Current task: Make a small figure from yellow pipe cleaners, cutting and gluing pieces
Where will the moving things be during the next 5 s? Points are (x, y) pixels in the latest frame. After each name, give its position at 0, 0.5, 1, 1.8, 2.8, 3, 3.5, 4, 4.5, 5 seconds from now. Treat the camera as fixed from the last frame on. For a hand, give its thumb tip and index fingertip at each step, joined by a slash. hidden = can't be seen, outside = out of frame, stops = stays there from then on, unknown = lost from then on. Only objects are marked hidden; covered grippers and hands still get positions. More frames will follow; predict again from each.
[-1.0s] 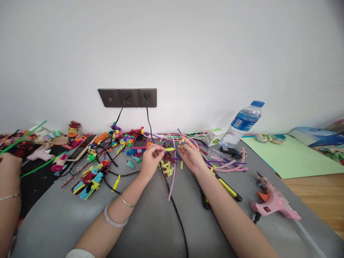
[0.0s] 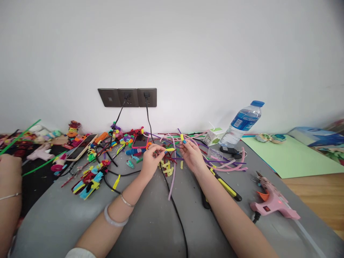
folded yellow pipe cleaner piece: (182, 138) (172, 146) (171, 147) (169, 150) (170, 150) stops
right hand: (183, 141)/(184, 142) (175, 146)/(175, 148) (174, 148)/(175, 150) (173, 150)/(174, 152) (171, 151)/(172, 151) (174, 147)/(173, 151) (172, 150)/(171, 151) stops

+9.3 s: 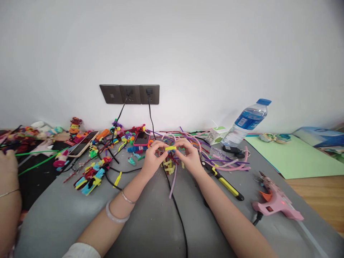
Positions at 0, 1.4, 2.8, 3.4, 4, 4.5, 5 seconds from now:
folded yellow pipe cleaner piece: (170, 148) (170, 150) (172, 149) (173, 148) (165, 143) (169, 147) (170, 150)
left hand: (168, 150)/(169, 148) (166, 154)/(168, 152) (167, 152)/(170, 150) (169, 153)/(170, 152) (162, 145)/(163, 147) (166, 151)/(171, 149) (166, 152)/(170, 149)
right hand: (174, 149)/(174, 147) (173, 151)/(174, 150) (175, 149)/(176, 148) (177, 147)/(177, 147) (183, 142)/(177, 142) (177, 148)/(173, 141) (174, 149)/(171, 146)

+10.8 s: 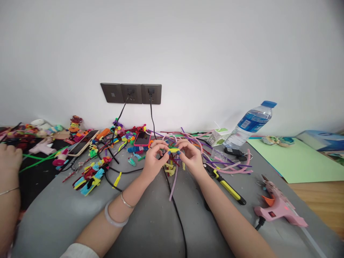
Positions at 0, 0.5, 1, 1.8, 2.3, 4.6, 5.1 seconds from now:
pink hot glue gun: (281, 206) (281, 206) (281, 206) (281, 206) (281, 206) (295, 202) (293, 200)
left hand: (168, 152)/(169, 152) (167, 153)/(169, 152) (170, 154)/(172, 151) (170, 152)/(173, 147) (169, 151)/(174, 146) (168, 154)/(170, 152) (169, 155)/(171, 153)
right hand: (178, 151)/(178, 151) (178, 151)/(178, 151) (176, 152)/(176, 152) (178, 152)/(175, 148) (176, 151)/(175, 149) (278, 204)/(278, 207) (278, 200)/(285, 202)

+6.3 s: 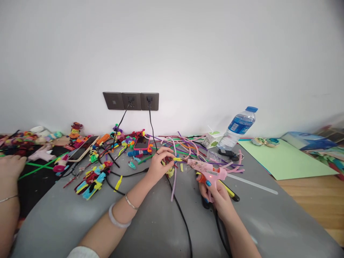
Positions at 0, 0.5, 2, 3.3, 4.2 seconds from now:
folded yellow pipe cleaner piece: (177, 159) (179, 160) (177, 158) (174, 154) (170, 150)
pink hot glue gun: (210, 173) (208, 174) (208, 174) (257, 183) (276, 204)
left hand: (172, 161)/(174, 160) (173, 162)/(175, 161) (172, 160)/(174, 159) (171, 155)/(170, 154) (167, 152)/(165, 151)
right hand: (207, 179)/(200, 184) (204, 180)/(198, 187) (201, 180)/(203, 193) (243, 181)/(242, 190) (260, 227)/(274, 212)

